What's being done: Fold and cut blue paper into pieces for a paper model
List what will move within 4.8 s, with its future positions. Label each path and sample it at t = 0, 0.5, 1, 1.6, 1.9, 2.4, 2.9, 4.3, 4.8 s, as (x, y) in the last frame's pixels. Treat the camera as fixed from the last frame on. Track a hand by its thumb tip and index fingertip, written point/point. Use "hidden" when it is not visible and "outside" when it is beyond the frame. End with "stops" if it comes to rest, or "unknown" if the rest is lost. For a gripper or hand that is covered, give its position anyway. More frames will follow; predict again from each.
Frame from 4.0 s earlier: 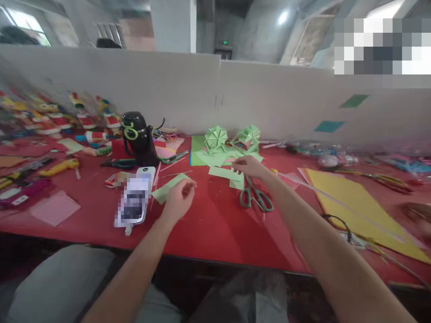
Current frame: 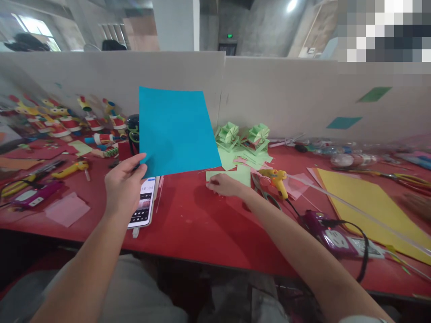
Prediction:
blue paper sheet: (176, 131) (172, 142) (217, 191) (224, 208) (226, 199) (228, 193) (230, 193) (221, 207) (221, 207)
blue paper sheet: (176, 133) (172, 144) (219, 194) (226, 216) (213, 212) (182, 217) stops
left hand: (149, 165)/(144, 154) (144, 166)/(139, 154) (190, 199)/(190, 186) (203, 184)/(193, 176) (190, 180)/(186, 172) (209, 187)/(208, 190) (193, 199)/(204, 202) (216, 199)/(210, 200) (216, 198)/(211, 202)
right hand: (208, 181)/(211, 187) (211, 160)/(209, 161) (245, 162)/(234, 169) (239, 181)/(240, 178) (241, 178)/(241, 175) (242, 176)/(244, 169) (241, 177)/(242, 166) (219, 204)/(216, 207) (220, 200)/(219, 203)

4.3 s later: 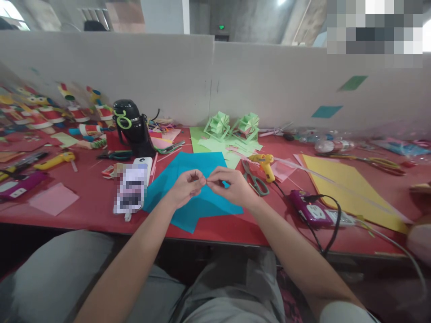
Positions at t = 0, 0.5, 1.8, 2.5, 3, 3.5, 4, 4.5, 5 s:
blue paper sheet: (212, 190) (212, 190) (212, 190) (212, 190) (212, 190) (212, 190) (212, 190) (214, 180) (211, 174)
right hand: (209, 184)/(206, 187) (211, 180)/(210, 183) (218, 172)/(218, 178) (226, 158)/(226, 172) (225, 158)/(227, 172) (226, 171)/(228, 168) (225, 168)/(226, 164) (219, 172)/(222, 165) (229, 164)/(227, 160)

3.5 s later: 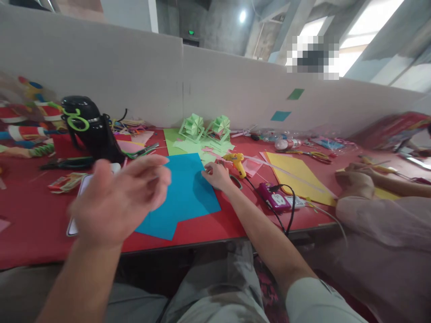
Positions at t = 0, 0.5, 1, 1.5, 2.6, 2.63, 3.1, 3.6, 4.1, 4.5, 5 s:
blue paper sheet: (187, 187) (187, 187) (188, 182) (183, 176) (191, 158) (189, 159) (178, 165) (194, 177) (198, 196) (200, 196) (201, 192)
left hand: (108, 157)/(156, 157) (159, 164)/(185, 169) (192, 186)/(188, 190) (163, 170)/(154, 163) (169, 169)/(163, 157) (169, 169)/(163, 156) (164, 158)/(169, 159) (186, 173)/(184, 164) (176, 167)/(170, 165) (173, 165)/(169, 165) (174, 164)/(171, 164)
right hand: (203, 172)/(204, 169) (202, 169)/(203, 165) (196, 173)/(198, 166) (205, 165)/(203, 161) (210, 162)/(210, 153) (210, 162)/(209, 153) (199, 182)/(186, 165) (199, 163)/(200, 155) (196, 172)/(195, 165) (195, 174)/(196, 165) (199, 173)/(200, 163)

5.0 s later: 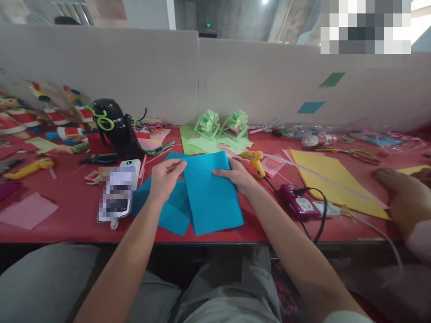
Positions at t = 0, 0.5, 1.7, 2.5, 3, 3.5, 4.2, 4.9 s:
blue paper sheet: (212, 193) (215, 185) (217, 180) (203, 192) (203, 194) (205, 193) (202, 192) (201, 184)
left hand: (187, 161)/(184, 161) (191, 157)/(190, 156) (192, 158)/(192, 159) (182, 160)/(180, 159) (185, 163)/(182, 161) (185, 164)/(183, 162) (181, 163)/(180, 162) (176, 161)/(174, 160)
right hand: (212, 171)/(213, 160) (224, 167)/(223, 156) (228, 169)/(227, 154) (217, 162)/(225, 168) (220, 157)/(222, 165) (220, 155)/(223, 165) (216, 160)/(219, 168) (213, 166)/(217, 170)

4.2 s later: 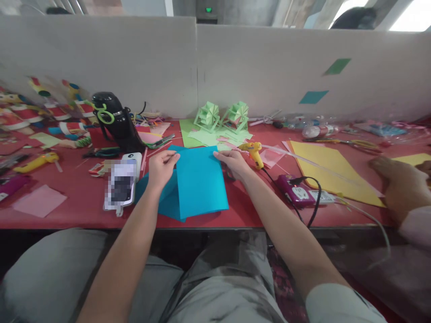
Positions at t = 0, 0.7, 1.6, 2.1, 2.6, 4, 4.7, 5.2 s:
blue paper sheet: (201, 182) (200, 175) (196, 172) (196, 166) (195, 165) (197, 169) (213, 204) (201, 183)
left hand: (181, 155)/(179, 154) (176, 153)/(174, 152) (170, 150)/(168, 150) (167, 149)/(164, 149) (163, 148)/(161, 148) (170, 154)/(166, 154) (195, 173)/(194, 175) (177, 161)/(177, 163)
right hand: (214, 151)/(218, 159) (212, 157)/(215, 161) (211, 160)/(218, 167) (211, 160)/(215, 162) (212, 162)/(215, 162) (213, 158)/(214, 163) (213, 177)/(214, 181) (227, 162)/(229, 167)

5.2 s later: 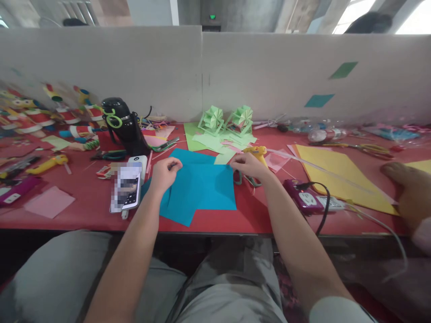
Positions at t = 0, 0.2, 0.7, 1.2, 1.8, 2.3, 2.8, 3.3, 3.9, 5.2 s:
blue paper sheet: (205, 187) (200, 179) (204, 183) (209, 187) (213, 150) (202, 165) (208, 196) (212, 205) (188, 184) (198, 166)
left hand: (181, 165)/(182, 166) (174, 162)/(175, 163) (191, 163)/(193, 159) (195, 168)/(196, 169) (179, 155)/(181, 158) (179, 154)/(172, 149) (192, 165)/(188, 164) (205, 168)/(202, 170) (172, 156)/(170, 157) (178, 160)/(172, 150)
right hand: (232, 166)/(234, 171) (238, 157)/(239, 163) (217, 162)/(215, 165) (220, 163)/(215, 165) (241, 144)/(244, 142) (224, 160)/(226, 156) (218, 169)/(216, 172) (210, 174)/(213, 177) (222, 176)/(225, 181) (236, 170)/(235, 166)

